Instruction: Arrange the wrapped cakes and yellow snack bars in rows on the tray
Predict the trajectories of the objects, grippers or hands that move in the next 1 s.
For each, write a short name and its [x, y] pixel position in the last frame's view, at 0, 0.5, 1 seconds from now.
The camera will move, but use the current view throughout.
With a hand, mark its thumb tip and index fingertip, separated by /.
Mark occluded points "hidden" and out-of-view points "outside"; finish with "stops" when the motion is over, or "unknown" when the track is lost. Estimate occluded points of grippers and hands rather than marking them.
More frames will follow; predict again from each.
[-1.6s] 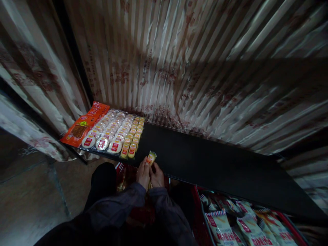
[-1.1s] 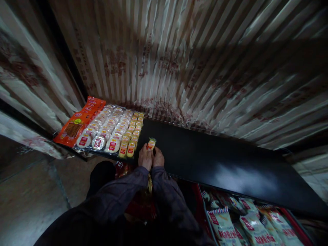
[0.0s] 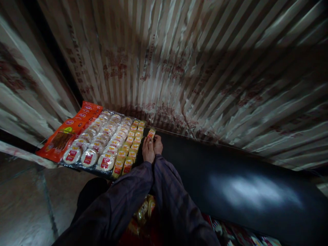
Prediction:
yellow wrapped snack bar: [151, 135] [149, 130] [148, 128]
left hand: [149, 142]/[151, 138] [147, 136]/[150, 133] [147, 135]/[148, 131]
right hand: [151, 139]/[154, 137] [149, 133]/[152, 132] [148, 133]/[150, 132]

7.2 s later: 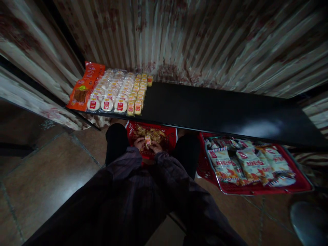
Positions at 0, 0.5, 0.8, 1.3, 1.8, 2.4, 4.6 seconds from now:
yellow wrapped snack bar: [148, 141] [149, 141] [149, 139] [151, 134] [153, 127] [156, 108] [151, 85]
right hand: [147, 144]/[149, 144] [148, 143]/[151, 146] [151, 142]/[152, 144] [153, 138]/[154, 139] [154, 132]/[155, 131] [157, 114]/[159, 113] [153, 90]/[154, 90]

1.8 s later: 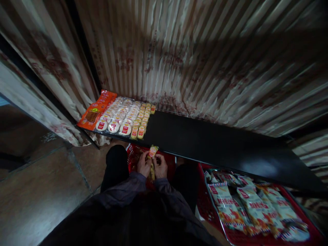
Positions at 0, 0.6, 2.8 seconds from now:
yellow wrapped snack bar: [153, 152] [157, 135] [154, 113]
left hand: [149, 159]/[150, 152] [154, 142]/[155, 136] [156, 119]/[156, 116]
right hand: [154, 157]/[155, 156] [158, 140]/[159, 139] [155, 117]/[155, 117]

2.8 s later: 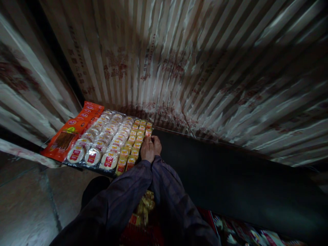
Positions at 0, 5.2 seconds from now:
right hand: [149, 140]/[150, 139] [136, 222]/[136, 216]

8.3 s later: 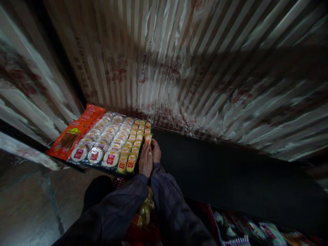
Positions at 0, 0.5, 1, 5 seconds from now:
left hand: [149, 152]/[150, 145] [148, 150]/[148, 143] [148, 149]/[149, 141] [138, 209]/[136, 200]
right hand: [148, 146]/[150, 139] [148, 144]/[149, 138] [151, 139]/[148, 137] [142, 210]/[144, 202]

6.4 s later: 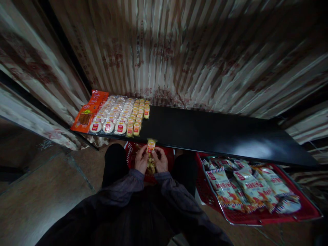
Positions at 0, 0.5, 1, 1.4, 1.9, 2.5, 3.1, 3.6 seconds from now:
yellow wrapped snack bar: [151, 146] [153, 143] [154, 138] [152, 132] [151, 124] [149, 118] [147, 118] [148, 116]
left hand: [149, 153]/[148, 146] [149, 149]/[150, 142] [149, 145]/[151, 139] [150, 138]/[150, 134] [149, 130]/[150, 126] [150, 128]/[150, 123] [150, 124]/[150, 120] [151, 122]/[150, 118]

